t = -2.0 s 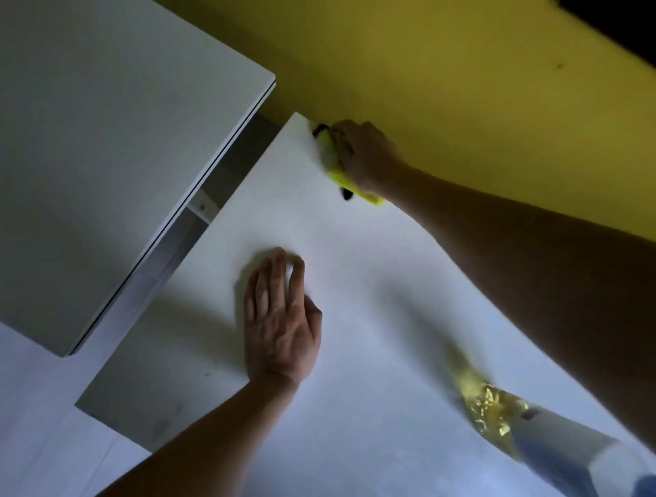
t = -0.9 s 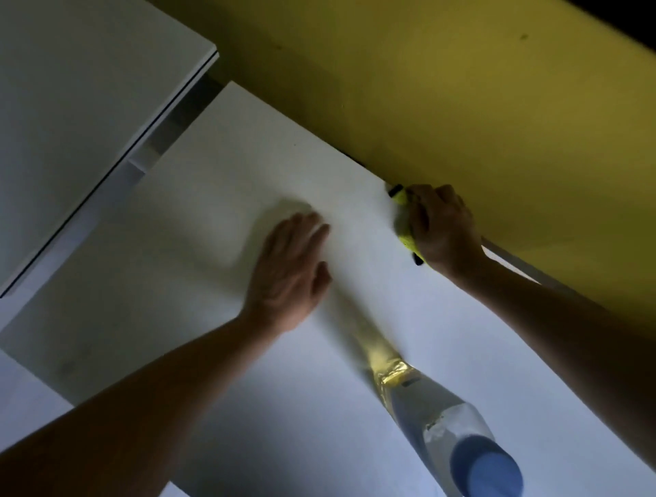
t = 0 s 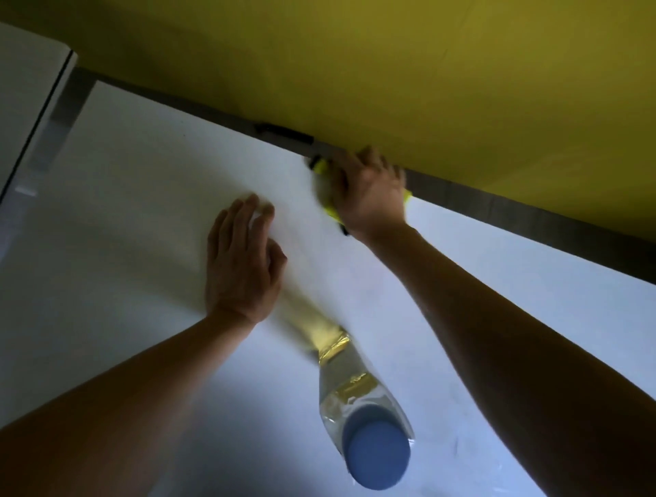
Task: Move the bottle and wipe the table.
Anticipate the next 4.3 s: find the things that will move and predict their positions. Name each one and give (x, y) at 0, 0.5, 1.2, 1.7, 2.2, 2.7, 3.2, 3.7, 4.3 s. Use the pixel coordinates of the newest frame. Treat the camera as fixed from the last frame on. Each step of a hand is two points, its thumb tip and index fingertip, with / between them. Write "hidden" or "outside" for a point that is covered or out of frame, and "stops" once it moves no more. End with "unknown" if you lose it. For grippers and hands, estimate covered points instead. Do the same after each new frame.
yellow cloth with black trim: (338, 193) (460, 234) (382, 202) (499, 247) (516, 252) (459, 231) (555, 266) (615, 285) (537, 261)
left hand: (267, 240)/(264, 204) (271, 242)/(264, 204) (365, 256)/(360, 214) (399, 293)/(387, 224) (439, 308)/(421, 253) (478, 326)/(455, 276) stops
right hand: (335, 169)/(337, 159) (464, 218)/(458, 209) (377, 187)/(380, 176) (499, 228)/(493, 219) (519, 239)/(509, 221) (460, 214)/(452, 198) (567, 252)/(550, 234) (628, 277)/(608, 265) (544, 251)/(535, 237)

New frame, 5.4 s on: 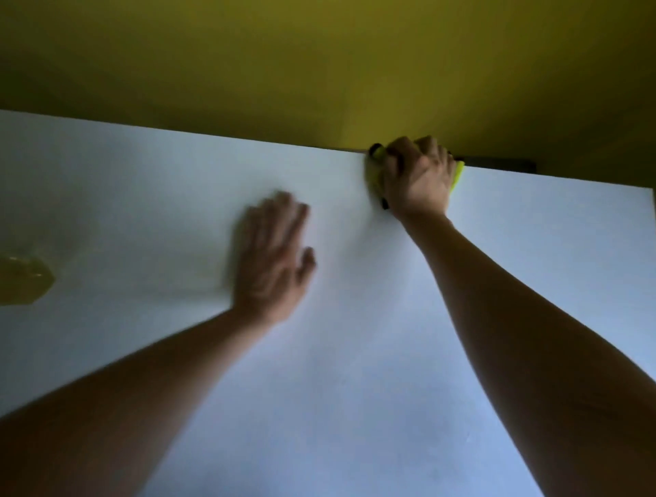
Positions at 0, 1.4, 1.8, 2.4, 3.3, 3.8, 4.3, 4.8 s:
yellow cloth with black trim: (398, 174) (395, 174) (489, 186) (542, 190) (627, 201) (628, 202) outside (624, 368)
left hand: (304, 249)/(297, 206) (342, 265)/(339, 215) (342, 262)/(338, 213) (358, 251)/(344, 215) (540, 285)/(537, 248) (541, 262)/(531, 225) (544, 274)/(529, 235) (622, 387)/(576, 368)
right hand: (394, 157)/(396, 159) (388, 160)/(390, 155) (489, 167)/(491, 165) (551, 177)/(538, 173) (631, 183)/(615, 176) (644, 175)/(632, 175) outside outside

